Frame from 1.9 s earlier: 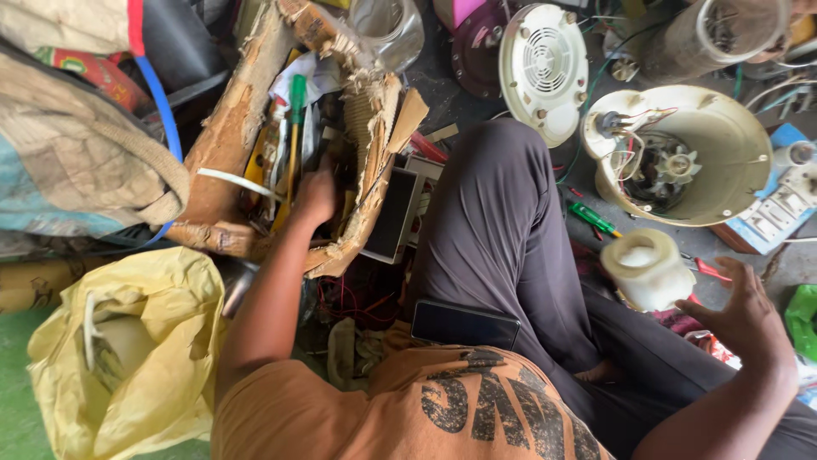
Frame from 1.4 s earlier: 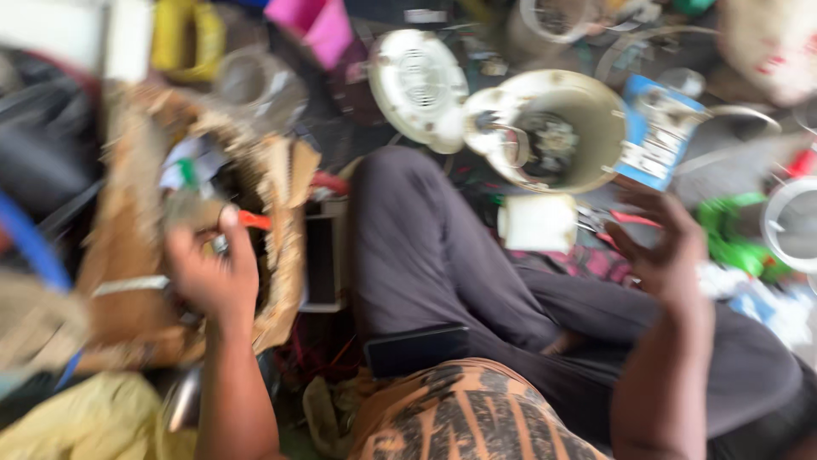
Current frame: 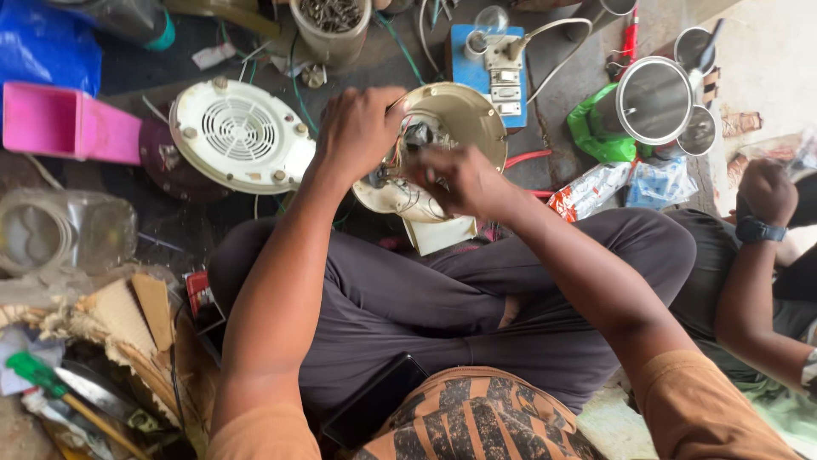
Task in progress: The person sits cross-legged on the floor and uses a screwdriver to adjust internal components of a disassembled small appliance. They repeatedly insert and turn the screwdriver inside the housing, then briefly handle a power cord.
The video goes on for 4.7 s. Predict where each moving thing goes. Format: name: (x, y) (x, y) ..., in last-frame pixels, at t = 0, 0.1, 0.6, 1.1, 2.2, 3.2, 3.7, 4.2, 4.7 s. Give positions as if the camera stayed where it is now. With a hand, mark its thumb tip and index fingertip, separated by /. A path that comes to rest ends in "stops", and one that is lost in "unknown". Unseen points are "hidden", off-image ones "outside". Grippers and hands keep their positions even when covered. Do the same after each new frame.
cream mixer motor housing: (431, 147) (431, 146) (423, 156) (422, 166) (424, 166) (435, 171) (428, 162) (430, 161) (426, 165)
red-handled paintbrush: (431, 161) (452, 188) (494, 183) (471, 156) (501, 167) (443, 178) (429, 150) (430, 177) (469, 162)
left hand: (405, 101)/(404, 106) (400, 101)/(402, 100) (398, 107)/(398, 100) (399, 118)/(398, 107) (397, 120)/(393, 108) (413, 125)/(412, 117) (402, 118)/(400, 111) (400, 121)/(400, 111) (396, 110)/(385, 144)
right hand: (428, 185)/(423, 175) (446, 197)/(441, 188) (475, 189)/(471, 177) (471, 163)/(465, 152) (498, 166)/(497, 161) (443, 181)/(434, 170) (427, 166)/(429, 158) (425, 178)/(427, 177) (473, 174)/(476, 173)

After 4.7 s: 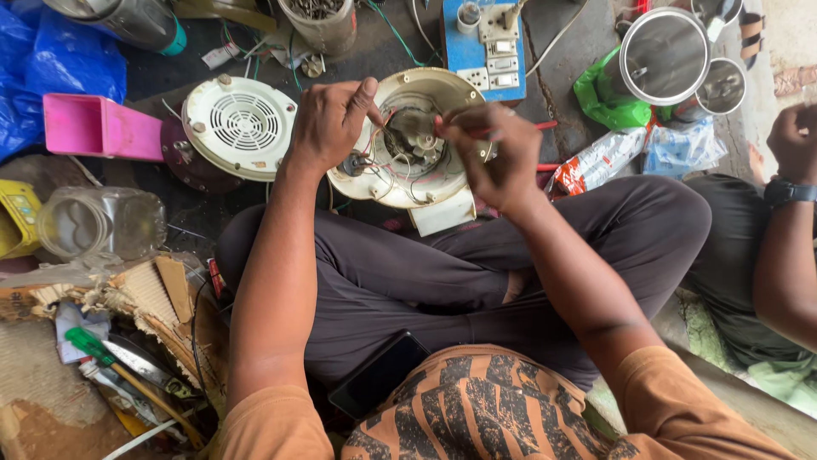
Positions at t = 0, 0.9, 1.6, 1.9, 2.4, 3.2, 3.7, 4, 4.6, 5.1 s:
cream mixer motor housing: (412, 137) (412, 127) (413, 138) (417, 132) (418, 133) (419, 136) (422, 134) (420, 135) (421, 132) (418, 119)
red-handled paintbrush: (440, 126) (401, 129) (416, 102) (410, 105) (414, 113) (417, 166) (416, 188) (434, 192) (469, 145) (468, 133)
left hand: (373, 81)/(372, 118) (379, 118)/(372, 111) (371, 126)/(360, 124) (373, 127)/(362, 120) (370, 119)/(362, 115) (368, 115)/(359, 112) (373, 119)/(363, 118) (370, 118)/(361, 118) (370, 113)/(360, 112) (368, 107)/(360, 105)
right hand: (447, 138)/(448, 137) (405, 145)/(407, 137) (410, 95)/(413, 97) (410, 97)/(413, 98) (413, 112)/(415, 109) (419, 186)/(407, 172) (429, 207)/(414, 196) (443, 208)/(436, 198) (462, 159)/(470, 154) (463, 150)/(467, 141)

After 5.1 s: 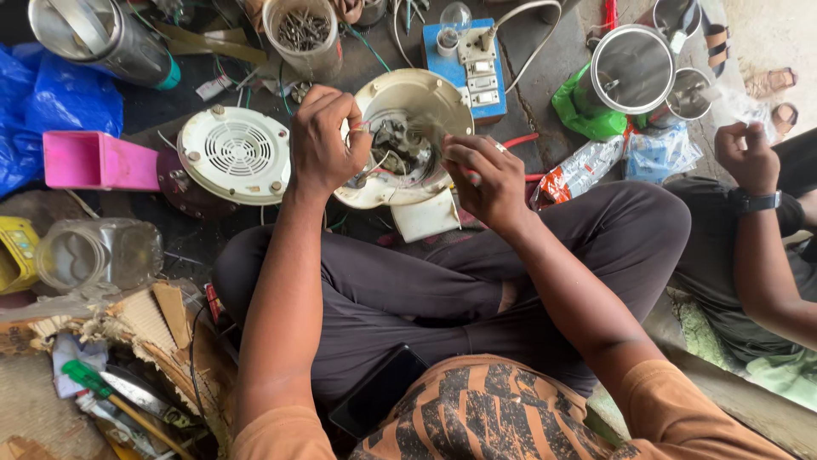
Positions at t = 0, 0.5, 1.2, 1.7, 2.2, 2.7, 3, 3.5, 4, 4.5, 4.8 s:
cream mixer motor housing: (403, 138) (405, 155) (404, 156) (404, 155) (402, 153) (394, 155) (402, 159) (404, 163) stops
red-handled paintbrush: (451, 148) (460, 132) (466, 151) (460, 165) (480, 143) (454, 145) (474, 152) (464, 158) (460, 140) (471, 162) (445, 164)
left hand: (355, 128)/(348, 127) (364, 139)/(358, 135) (361, 133)/(352, 133) (376, 133)/(367, 94) (375, 131)/(370, 94) (366, 115)/(362, 114) (374, 123)/(372, 115) (378, 125)/(377, 118) stops
right hand: (447, 164)/(450, 156) (443, 137)/(442, 126) (451, 151)/(454, 152) (447, 171)/(451, 166) (476, 141)/(475, 140) (446, 150)/(447, 141) (455, 152)/(461, 147) (447, 157)/(456, 154) (458, 143)/(458, 138) (458, 151)/(464, 157) (443, 170)/(451, 169)

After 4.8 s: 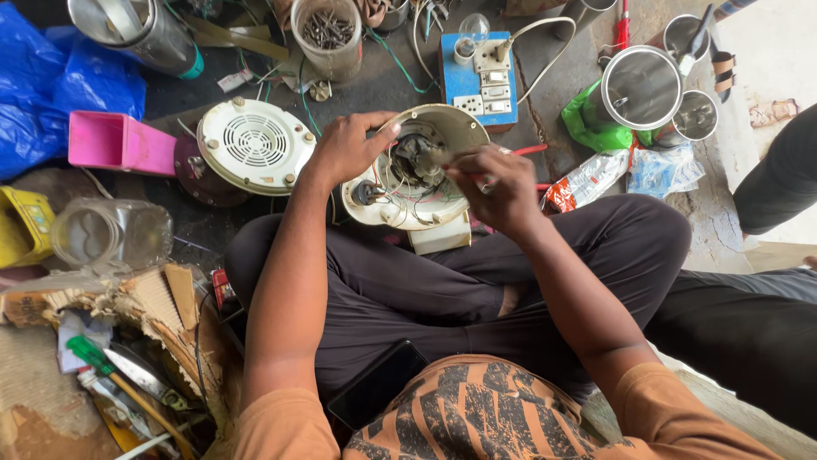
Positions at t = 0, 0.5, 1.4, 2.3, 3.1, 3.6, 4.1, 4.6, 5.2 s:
cream mixer motor housing: (417, 166) (417, 160) (417, 163) (413, 164) (416, 167) (414, 166) (404, 147) (401, 149) (413, 160)
red-handled paintbrush: (457, 165) (460, 175) (461, 166) (436, 146) (456, 142) (471, 156) (563, 124) (538, 112) (538, 112)
black-handled brush with green bristles: (696, 43) (696, 43) (696, 43) (696, 43) (696, 43) (696, 43) (696, 43) (488, 192) (426, 192)
left hand: (397, 127)/(398, 117) (391, 124)/(389, 115) (393, 128)/(393, 119) (392, 127)/(391, 118) (397, 130)/(397, 118) (393, 129)/(394, 118) (360, 115)/(358, 119) (358, 118)/(357, 119) (380, 124)/(382, 119)
right hand: (455, 171)/(463, 171) (453, 186)/(459, 183) (458, 175)/(463, 173) (427, 158)/(428, 150) (449, 146)/(449, 140) (458, 154)/(462, 151) (561, 92)/(561, 99) (515, 200)/(512, 185) (409, 198)/(407, 187)

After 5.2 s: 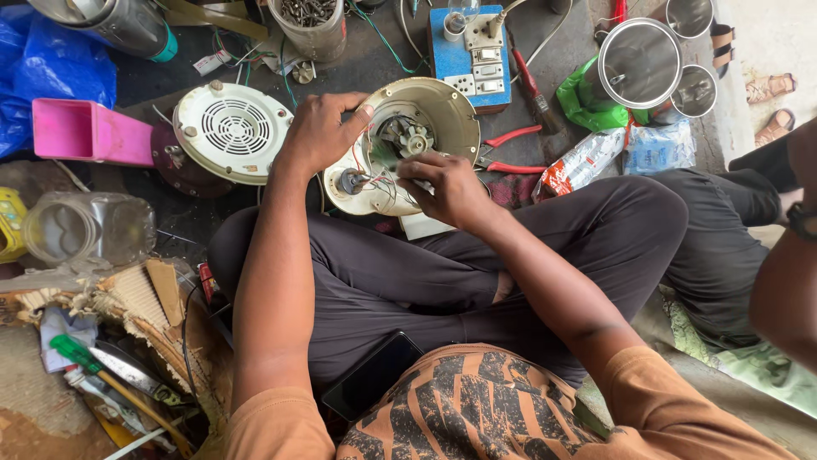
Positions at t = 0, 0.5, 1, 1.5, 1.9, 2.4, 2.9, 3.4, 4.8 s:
black-handled brush with green bristles: (419, 179) (442, 163) (464, 138) (495, 126) (456, 143) (469, 140) (463, 141) (462, 161) (402, 218)
right hand: (401, 185)/(400, 173) (435, 176)/(430, 166) (447, 135)/(451, 126) (474, 114)/(478, 116) (442, 136)/(455, 137) (451, 123)/(458, 121) (443, 148)/(454, 144) (448, 163)/(456, 155) (405, 232)/(398, 219)

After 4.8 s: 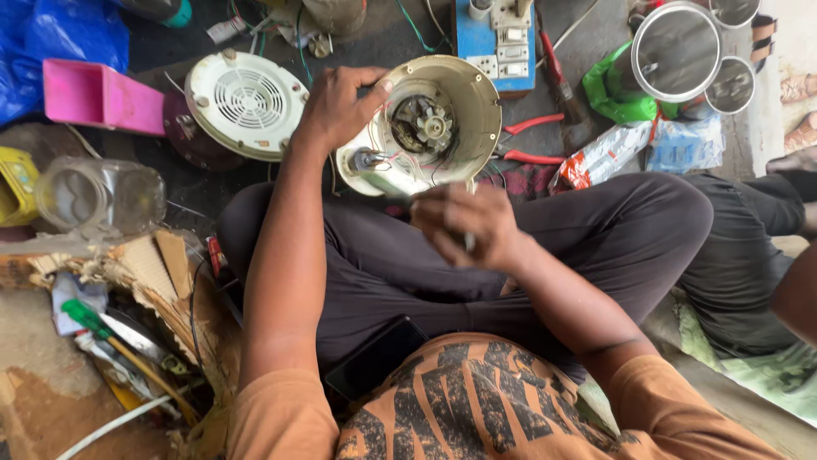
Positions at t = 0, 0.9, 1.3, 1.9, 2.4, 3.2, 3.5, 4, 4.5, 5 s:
black-handled brush with green bristles: (421, 207) (414, 189) (487, 105) (446, 93) (428, 102) (416, 159) (427, 165) (428, 167) (477, 75) (466, 89)
left hand: (389, 86)/(388, 75) (391, 81)/(393, 76) (394, 83)/(392, 77) (404, 85)/(401, 77) (402, 85)/(398, 77) (406, 86)/(404, 76) (408, 89)/(405, 79) (408, 89)/(406, 80) (413, 83)/(412, 80) (413, 84)/(413, 79)
right hand: (419, 220)/(414, 206) (412, 209)/(413, 204) (475, 108)/(469, 92) (420, 101)/(425, 94) (418, 102)/(425, 99) (405, 182)/(416, 179) (413, 190)/(423, 188) (422, 198)/(423, 192) (440, 62)/(463, 75) (440, 71)/(466, 92)

